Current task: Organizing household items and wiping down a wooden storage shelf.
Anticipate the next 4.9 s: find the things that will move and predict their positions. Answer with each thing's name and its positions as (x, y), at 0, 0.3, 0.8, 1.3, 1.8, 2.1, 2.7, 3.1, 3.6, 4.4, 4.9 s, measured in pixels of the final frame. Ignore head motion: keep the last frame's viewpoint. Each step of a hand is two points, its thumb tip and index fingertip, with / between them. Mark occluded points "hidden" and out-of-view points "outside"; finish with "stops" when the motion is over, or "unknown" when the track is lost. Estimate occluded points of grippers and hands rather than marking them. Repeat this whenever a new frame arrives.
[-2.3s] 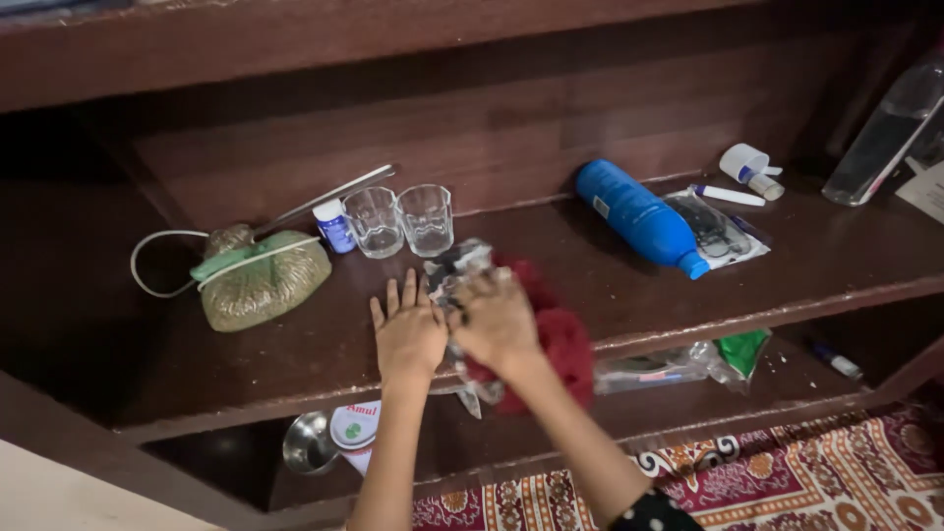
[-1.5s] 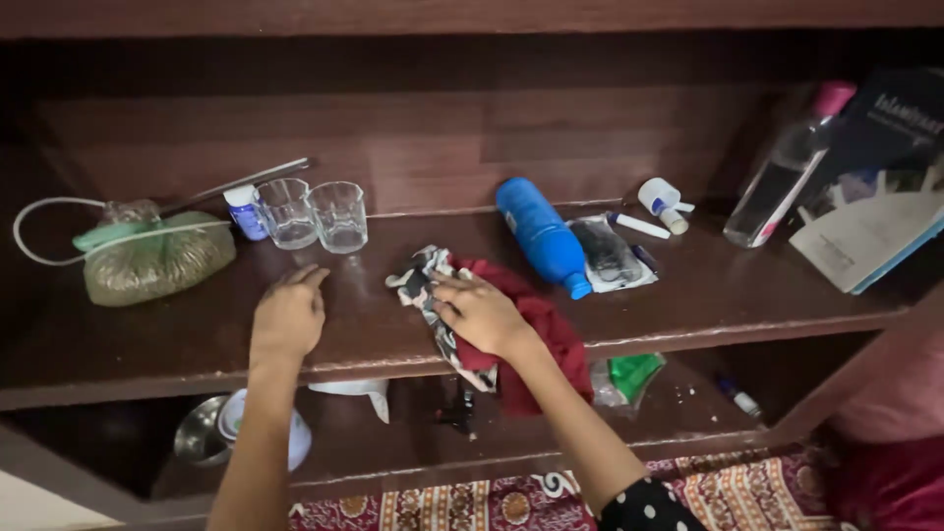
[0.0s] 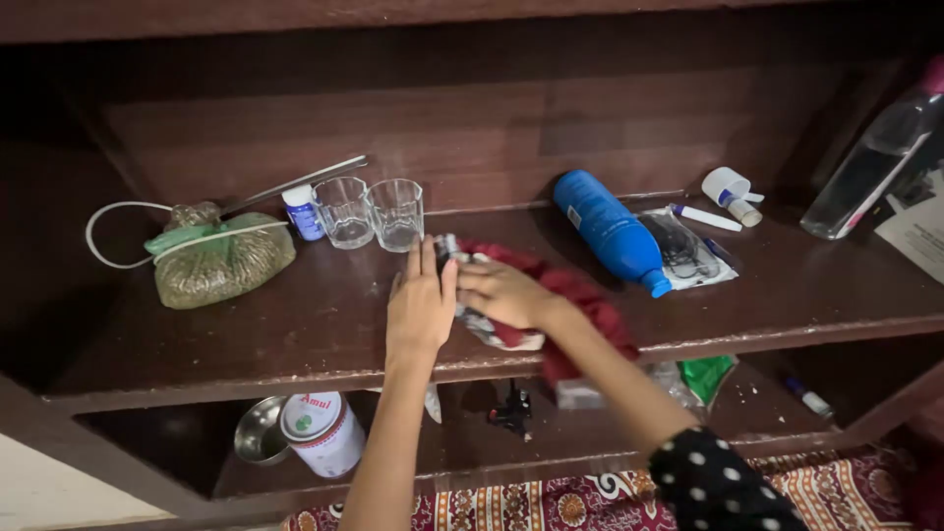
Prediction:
red and black-white patterned cloth: (534, 302) (550, 268) (514, 289) (581, 283) (520, 289) (530, 317) (560, 258) (512, 247) (518, 270) (526, 288) (526, 288)
blue plastic bottle: (611, 230) (611, 230) (611, 230) (611, 230) (611, 230) (611, 230) (611, 230) (611, 230) (611, 230) (468, 193) (271, 195)
left hand: (451, 260)/(421, 235) (454, 264)/(433, 253) (443, 259)/(419, 243) (442, 269)/(428, 254) (438, 277)/(427, 250) (431, 274)/(425, 254) (430, 278)/(427, 252) (426, 275)/(421, 247) (433, 278)/(423, 250) (432, 252)/(374, 207) (327, 252)/(245, 226)
right hand: (464, 299)/(454, 280) (493, 249)/(495, 226) (449, 286)/(444, 260) (523, 266)/(519, 253) (452, 285)/(463, 255) (466, 312)/(462, 290) (515, 241)/(517, 227) (460, 230)/(467, 211) (445, 246)/(450, 212) (524, 215)/(488, 164) (411, 241)/(402, 180)

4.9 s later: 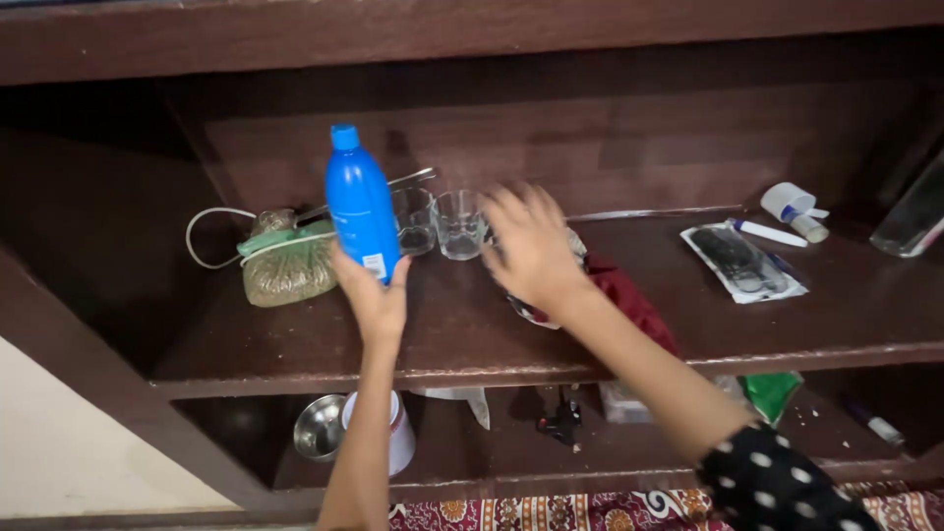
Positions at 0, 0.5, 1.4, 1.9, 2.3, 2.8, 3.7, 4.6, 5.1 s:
red and black-white patterned cloth: (593, 295) (627, 261) (624, 240) (623, 236) (604, 234) (536, 241) (542, 248) stops
plastic packet with black cable: (742, 261) (742, 261) (758, 271) (745, 276) (678, 292) (648, 286) (666, 247) (661, 215) (675, 197)
white marker with blue cap: (767, 232) (767, 232) (741, 227) (716, 230) hidden hidden (667, 221) (675, 192) (685, 169)
white plastic scoop: (788, 201) (788, 201) (788, 201) (747, 211) (664, 220) (711, 207) (777, 225) (862, 250) (838, 238)
small bottle with blue cap: (807, 226) (807, 226) (807, 226) (731, 235) (675, 241) (756, 214) (815, 195) hidden hidden
left hand: (404, 259)/(338, 233) (477, 256)/(456, 216) (651, 269)/(626, 241) (638, 269)/(616, 238) (662, 231)/(644, 206) (605, 243)/(568, 225) (695, 259)/(666, 212) (685, 217)/(654, 200) (699, 201)/(661, 169)
right hand: (483, 251)/(479, 195) (578, 274)/(581, 241) (792, 225)/(776, 224) (736, 240)/(755, 191) (671, 256)/(678, 201) (717, 219)/(734, 211) (776, 196)/(798, 199) (733, 256)/(743, 253) (715, 246)/(726, 230)

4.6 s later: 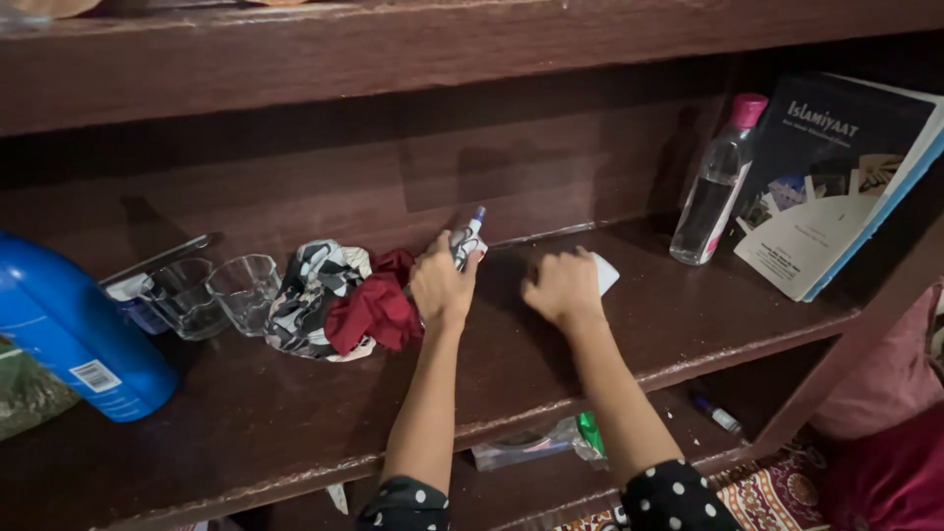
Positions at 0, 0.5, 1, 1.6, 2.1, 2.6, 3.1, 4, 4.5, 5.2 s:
plastic packet with black cable: (462, 251) (454, 238) (318, 297) (208, 343) (152, 343) (158, 342) (164, 344) (171, 344) (166, 337) (155, 341)
white marker with blue cap: (474, 226) (466, 206) (277, 226) (218, 269) (158, 285) (162, 280) (169, 279) (170, 280) (185, 272) hidden
white plastic scoop: (602, 273) (577, 266) (549, 266) (386, 311) (121, 384) (121, 384) (121, 384) (136, 239) hidden hidden
small bottle with blue cap: hidden hidden hidden (228, 336) (206, 295) (189, 262) (165, 300) (165, 300) hidden hidden
dark blue pen: hidden hidden (504, 244) (286, 254) (271, 230) (284, 210) hidden hidden hidden hidden
left hand: (480, 252)/(451, 238) (477, 239)/(437, 211) (315, 261)/(312, 241) (252, 319)/(216, 284) (209, 321)/(159, 300) (210, 318)/(168, 301) (213, 321)/(167, 300) (216, 319)/(167, 302) (218, 318)/(168, 294) (219, 319)/(131, 301)
right hand: (528, 283)/(538, 278) (514, 275)/(522, 257) (501, 254)/(507, 234) (287, 261)/(286, 247) (253, 236)/(248, 228) (276, 215)/(267, 196) (342, 252)/(343, 216) (234, 241)/(258, 200) (196, 258)/(199, 257) (239, 283)/(203, 252)

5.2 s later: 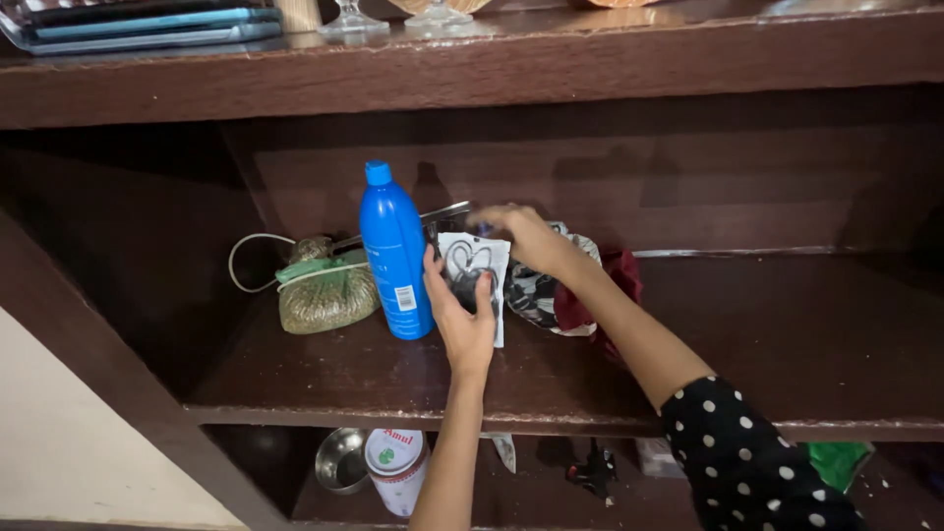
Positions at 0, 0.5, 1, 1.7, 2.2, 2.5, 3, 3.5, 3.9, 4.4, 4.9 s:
red and black-white patterned cloth: (568, 291) (568, 291) (568, 291) (568, 291) (571, 273) (669, 266) (814, 355) (734, 292) (851, 306) (692, 347) (821, 330)
plastic packet with black cable: (474, 280) (481, 275) (453, 177) (434, 232) (424, 243) stops
left hand: (488, 276)/(431, 246) (479, 281)/(427, 246) (474, 292)/(479, 292) (481, 296)/(481, 298) (502, 307)/(502, 302) (505, 334)/(520, 313) (574, 327)/(542, 295) (569, 321)/(547, 297) (572, 318)/(555, 293) (572, 327)/(559, 293) (591, 320)/(557, 296)
right hand: (491, 249)/(470, 218) (486, 280)/(489, 279) (464, 179)/(462, 177) (449, 221)/(455, 200) (577, 308)/(581, 277) (696, 287)/(699, 261) (754, 355)/(785, 320) (691, 305)/(675, 284) (792, 307)/(796, 288) (626, 354)/(622, 329) (807, 332)/(789, 304)

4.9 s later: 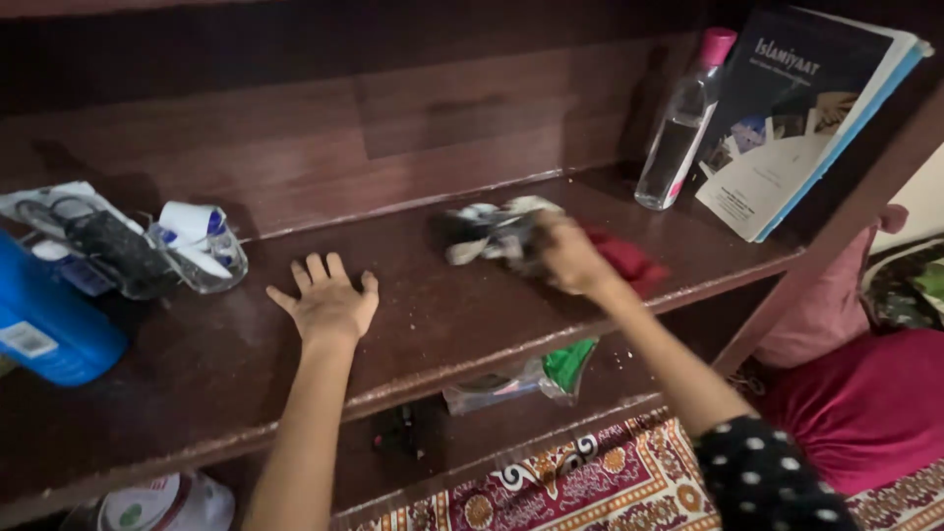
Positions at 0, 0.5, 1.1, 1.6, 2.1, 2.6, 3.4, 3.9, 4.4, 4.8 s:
red and black-white patterned cloth: (543, 240) (604, 194) (394, 292) (508, 259) (501, 213) (387, 311) (539, 228) (383, 291) (510, 288) (634, 235)
left hand: (364, 279)/(329, 262) (375, 274)/(338, 258) (305, 252)/(272, 233) (319, 304)/(299, 280) (318, 301)/(301, 274) (304, 293)/(259, 278) (320, 307)/(296, 286) (323, 318)/(290, 286) (309, 309)/(302, 306) (321, 311)/(307, 302)
right hand: (544, 243)/(528, 222) (558, 188)/(592, 163) (330, 319)/(339, 276) (468, 261)/(472, 255) (456, 223)/(471, 208) (325, 342)/(325, 306) (492, 239)/(497, 225) (336, 322)/(347, 300) (459, 299)/(468, 269) (574, 229)/(596, 207)

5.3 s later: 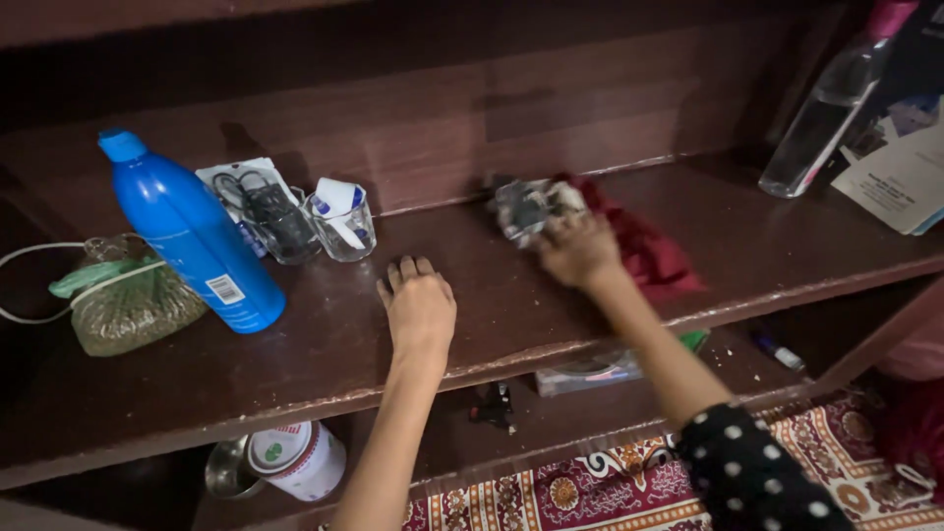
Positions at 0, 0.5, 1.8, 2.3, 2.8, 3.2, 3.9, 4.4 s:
red and black-white patterned cloth: (593, 229) (563, 315) (548, 358) (654, 320) (767, 301) (536, 349) (358, 390) (226, 415)
left hand: (435, 279)/(417, 264) (457, 321)/(433, 292) (468, 341)/(447, 324) (466, 333)/(450, 306) (467, 337)/(452, 308) (466, 325)/(423, 281) (271, 390)/(273, 355) (103, 427)/(113, 395)
right hand: (532, 238)/(547, 216) (510, 336)/(517, 307) (503, 380)/(516, 360) (600, 332)/(618, 324) (721, 307)/(734, 302) (478, 376)/(492, 358) (271, 429)/(280, 371) (131, 465)/(121, 408)

